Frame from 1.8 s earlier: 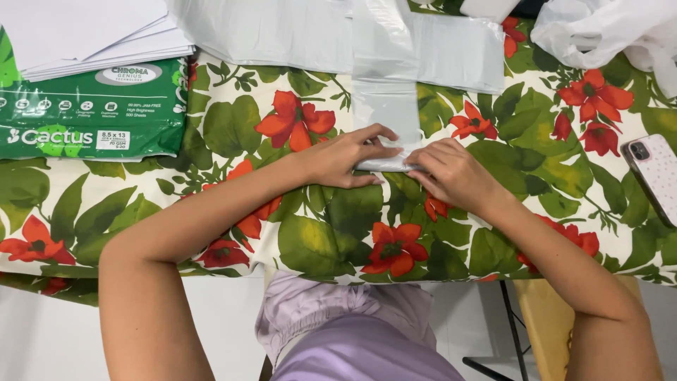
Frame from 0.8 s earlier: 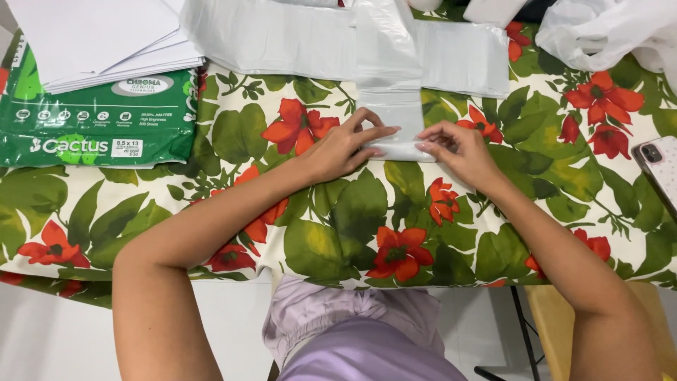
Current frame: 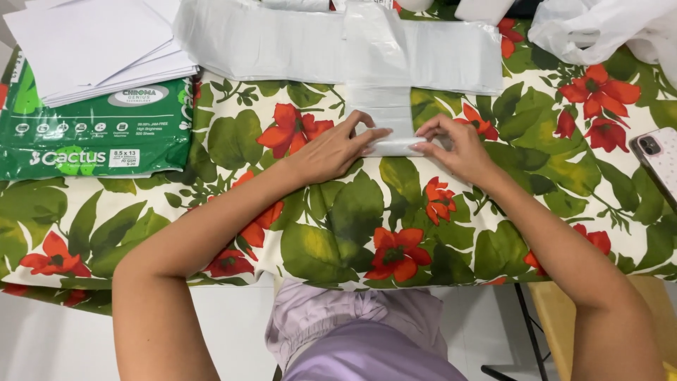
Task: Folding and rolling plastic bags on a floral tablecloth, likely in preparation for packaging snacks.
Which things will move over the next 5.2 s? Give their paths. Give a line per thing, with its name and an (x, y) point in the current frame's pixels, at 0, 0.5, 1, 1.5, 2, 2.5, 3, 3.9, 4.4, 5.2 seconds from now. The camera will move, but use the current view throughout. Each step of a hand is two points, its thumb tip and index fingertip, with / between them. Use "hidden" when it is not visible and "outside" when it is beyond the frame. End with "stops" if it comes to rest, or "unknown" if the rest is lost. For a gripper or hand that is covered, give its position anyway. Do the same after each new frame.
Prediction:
roll of translucent plastic bags: (394, 146) (389, 143) (388, 144) (388, 144) (386, 142) (386, 139) (383, 137) (384, 135) (382, 137) (417, 91)
left hand: (368, 149)/(387, 132) (367, 154)/(381, 136) (368, 158)/(381, 140) (369, 151)/(388, 135) (372, 153)/(390, 132) (367, 149)/(382, 127) (363, 132)/(367, 130) (360, 151)/(371, 131) (356, 137)/(371, 131) (357, 121)/(371, 134)
right hand: (414, 150)/(417, 135) (411, 152)/(413, 137) (412, 147)/(414, 133) (417, 138)/(416, 127) (394, 185)/(414, 115) (403, 147)/(401, 135) (399, 149)/(397, 134) (401, 134)/(408, 120) (403, 137)/(404, 128) (429, 117)/(431, 91)

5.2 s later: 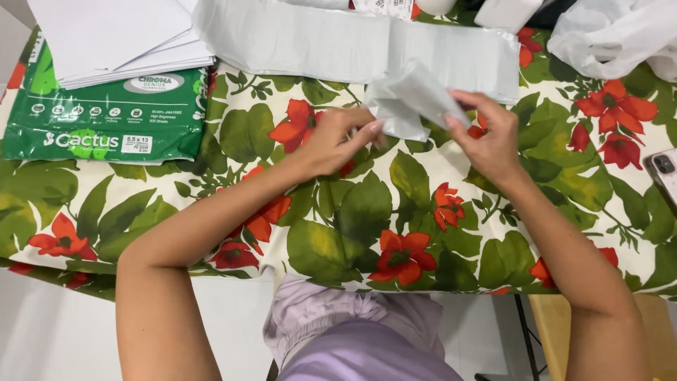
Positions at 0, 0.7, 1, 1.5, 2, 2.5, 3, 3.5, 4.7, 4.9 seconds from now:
roll of translucent plastic bags: (434, 97) (382, 160) (384, 158) (390, 156) (392, 157) (397, 152) (395, 144) (394, 142) stops
left hand: (373, 124)/(385, 138) (406, 1)/outside (393, 61)/(393, 33) (374, 161)/(373, 148) (369, 162)/(378, 148) (364, 154)/(385, 146) (366, 150)/(383, 136) (365, 153)/(388, 136) (366, 147)/(382, 134) (368, 159)/(381, 133)
right hand: (444, 124)/(447, 98) (410, 169)/(397, 155) (412, 166)/(399, 154) (415, 162)/(409, 146) (413, 162)/(415, 156) (418, 151)/(416, 142) (416, 154)/(419, 137) (425, 143)/(437, 104) (415, 138)/(414, 126) (414, 141)/(414, 130)

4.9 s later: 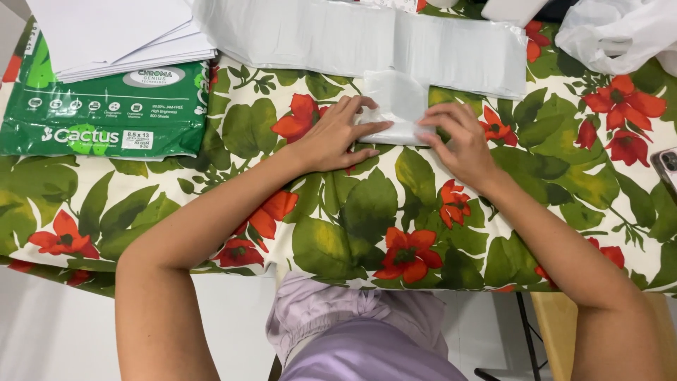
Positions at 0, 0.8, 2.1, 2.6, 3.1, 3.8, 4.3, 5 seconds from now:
roll of translucent plastic bags: (400, 132) (402, 135) (401, 135) (404, 135) (407, 141) (406, 144) (408, 139) (434, 215)
left hand: (373, 153)/(387, 127) (374, 147)/(389, 129) (379, 152)/(393, 131) (378, 147)/(393, 125) (386, 147)/(395, 128) (387, 156)/(394, 135) (388, 157)/(395, 136) (416, 202)/(426, 205)
right hand: (420, 136)/(420, 124) (415, 152)/(420, 129) (419, 134)/(422, 124) (421, 147)/(413, 120) (431, 146)/(425, 118) (425, 166)/(421, 127) (446, 148)/(437, 115) (429, 204)/(409, 209)

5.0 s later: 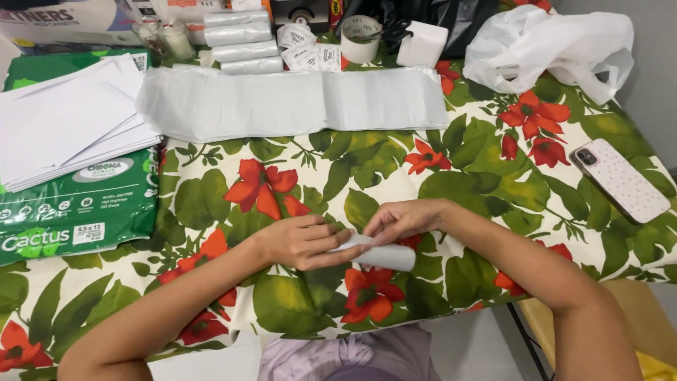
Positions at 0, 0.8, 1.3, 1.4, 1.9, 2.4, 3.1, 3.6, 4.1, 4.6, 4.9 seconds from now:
roll of translucent plastic bags: (376, 253) (477, 79) (475, 80) (477, 83) (459, 113) (447, 139) (391, 186) (372, 216) (381, 201) (362, 193) (365, 198)
long flat translucent plastic bag: (296, 102) (296, 102) (288, 105) (287, 106) (290, 108) (302, 128) (316, 123) (346, 108) (342, 108) (340, 123) (342, 125)
left hand: (349, 247)/(360, 247) (432, 127)/(428, 105) (429, 129)/(434, 116) (427, 128)/(432, 121) (438, 139)/(437, 138) (396, 228)/(410, 190) (267, 68)/(265, 53) (321, 39)/(308, 17) (317, 77)/(296, 52) (332, 195)/(343, 174) (324, 194)/(338, 176)
right hand: (374, 242)/(358, 250) (484, 88)/(479, 80) (485, 88)/(484, 80) (486, 88)/(484, 81) (468, 113)/(462, 107) (455, 133)/(441, 127) (400, 186)/(390, 177) (378, 215)/(367, 208) (391, 200)/(381, 186) (373, 194)/(363, 180) (370, 192)/(360, 184)

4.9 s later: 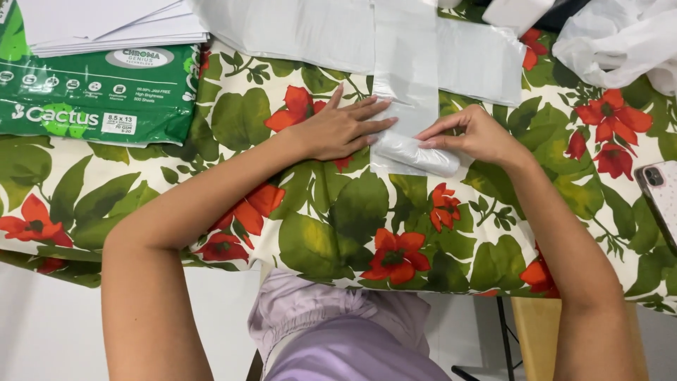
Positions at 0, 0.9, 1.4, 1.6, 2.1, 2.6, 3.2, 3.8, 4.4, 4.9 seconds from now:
roll of translucent plastic bags: (418, 155) (411, 158) (408, 160) (405, 158) (405, 151) (406, 137) (413, 139) (412, 141) (415, 140) (410, 149)
long flat translucent plastic bag: (406, 69) (408, 69) (409, 67) (409, 66) (407, 59) (408, 55) (409, 56) (412, 64) (411, 68) (413, 77)
left hand: (375, 140)/(393, 125) (384, 158)/(397, 151) (385, 180)/(395, 159) (387, 179)/(396, 157) (392, 151)/(398, 147) (385, 134)/(402, 125) (391, 133)/(407, 121) (392, 148)/(407, 125) (391, 147)/(409, 130) (390, 159)/(408, 138)
right hand: (426, 150)/(417, 139) (406, 146)/(398, 140) (417, 184)/(410, 153) (425, 172)/(414, 157) (417, 174)/(415, 166) (424, 153)/(413, 141) (430, 139)/(427, 124) (427, 145)/(424, 136) (425, 153)/(429, 138) (420, 163)/(425, 144)

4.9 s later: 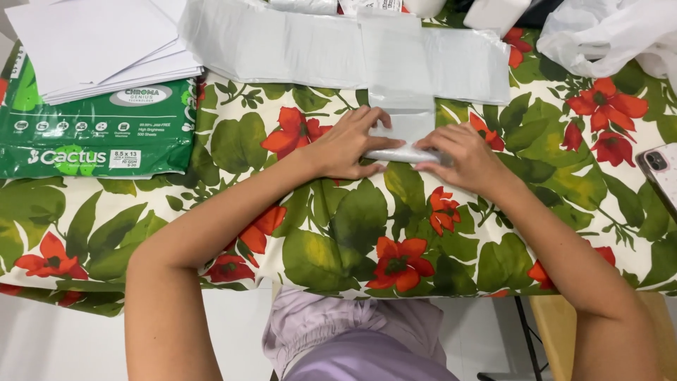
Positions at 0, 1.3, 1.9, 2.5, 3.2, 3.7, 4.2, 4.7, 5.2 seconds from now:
roll of translucent plastic bags: (404, 155) (396, 154) (402, 154) (405, 150) (412, 150) (412, 146) (409, 139) (412, 138) (402, 135)
long flat translucent plastic bag: (399, 85) (402, 87) (400, 86) (408, 87) (401, 92) (400, 90) (402, 93) (402, 100) (396, 100)
left hand: (385, 166)/(400, 144) (360, 149)/(388, 144) (378, 164)/(395, 146) (382, 163)/(399, 144) (385, 154)/(405, 140) (386, 158)/(402, 139) (387, 153)/(402, 130) (387, 147)/(405, 129) (387, 146)/(407, 129)
right hand: (415, 167)/(418, 148) (416, 165)/(413, 151) (416, 161)/(413, 148) (416, 162)/(418, 149) (418, 154)/(419, 143) (422, 159)/(426, 140) (419, 154)/(424, 132) (445, 123)/(441, 99) (424, 134)/(427, 91)

